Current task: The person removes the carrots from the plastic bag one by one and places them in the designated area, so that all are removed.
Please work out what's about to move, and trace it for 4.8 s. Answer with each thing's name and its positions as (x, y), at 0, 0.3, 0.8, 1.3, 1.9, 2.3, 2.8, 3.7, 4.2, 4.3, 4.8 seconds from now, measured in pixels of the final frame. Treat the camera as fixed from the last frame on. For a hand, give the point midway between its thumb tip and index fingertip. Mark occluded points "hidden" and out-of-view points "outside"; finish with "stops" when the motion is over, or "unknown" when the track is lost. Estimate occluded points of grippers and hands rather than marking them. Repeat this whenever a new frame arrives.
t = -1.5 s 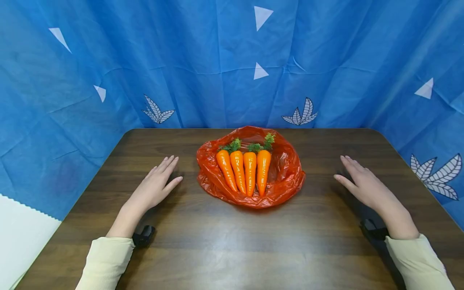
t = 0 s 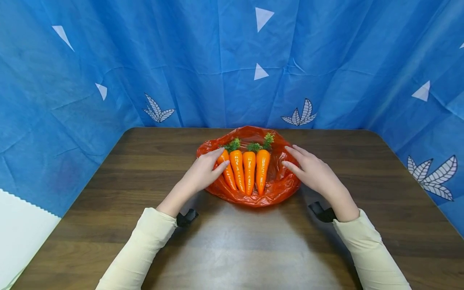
orange toy carrot: (228, 169) (228, 169) (228, 167) (230, 164) (230, 163) (228, 161) (228, 151) (219, 164) (196, 182) (194, 185) (188, 198)
left hand: (226, 156) (225, 158) (224, 159) (228, 155) (227, 155) (225, 152) (222, 142) (214, 149) (193, 169) (190, 172) (188, 186)

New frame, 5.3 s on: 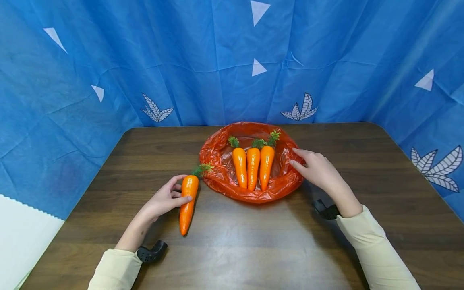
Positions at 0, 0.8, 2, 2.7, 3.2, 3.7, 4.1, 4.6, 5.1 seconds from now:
left hand: (188, 189) (185, 188) (195, 168) (241, 155) (241, 152) (241, 158) (239, 157) (235, 152) (234, 152)

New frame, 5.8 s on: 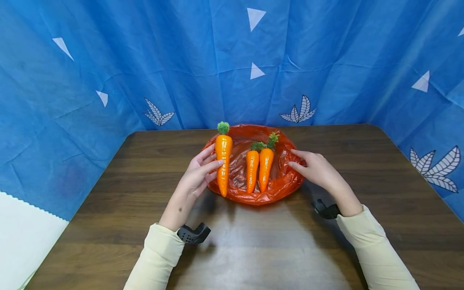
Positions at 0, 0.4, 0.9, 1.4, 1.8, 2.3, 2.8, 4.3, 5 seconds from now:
orange toy carrot: (223, 162) (211, 165) (175, 182) (164, 199) (165, 203) stops
left hand: (218, 151) (205, 154) (170, 171) (161, 189) (164, 195) (166, 195) (164, 193) (253, 158) (252, 162)

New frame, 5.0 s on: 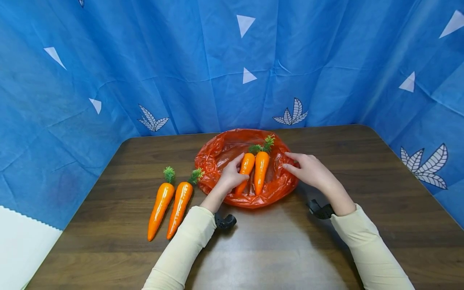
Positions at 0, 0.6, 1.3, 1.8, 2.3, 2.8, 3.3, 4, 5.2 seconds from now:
orange toy carrot: (245, 172) (245, 170) (249, 167) (250, 165) (250, 164) (239, 166) (218, 170) (176, 179) (140, 205)
left hand: (246, 165) (245, 163) (249, 159) (250, 157) (249, 156) (238, 156) (214, 160) (171, 171) (136, 197)

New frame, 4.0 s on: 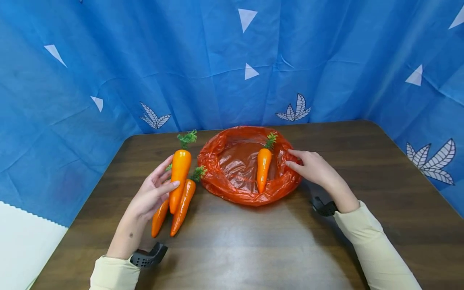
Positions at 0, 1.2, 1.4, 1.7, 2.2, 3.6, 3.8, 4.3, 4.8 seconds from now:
orange toy carrot: (179, 177) (143, 203) stops
left hand: (174, 168) (139, 195) (141, 196) (142, 198) (141, 198) (136, 197) (133, 195) (137, 179) (177, 152)

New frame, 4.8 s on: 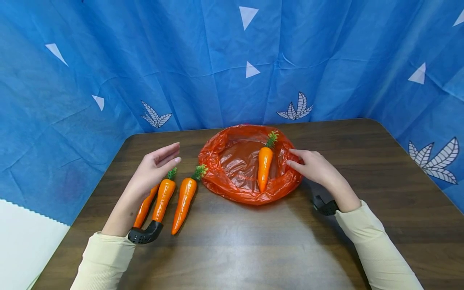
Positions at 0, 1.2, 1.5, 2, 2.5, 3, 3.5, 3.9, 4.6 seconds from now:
orange toy carrot: (265, 167) (265, 167) (265, 167) (265, 167) (266, 166) (264, 166) (270, 165) (273, 160) (275, 157)
left hand: (178, 151) (260, 150) (263, 154) (265, 158) (268, 159) (266, 160) (271, 157) (275, 153) (276, 150)

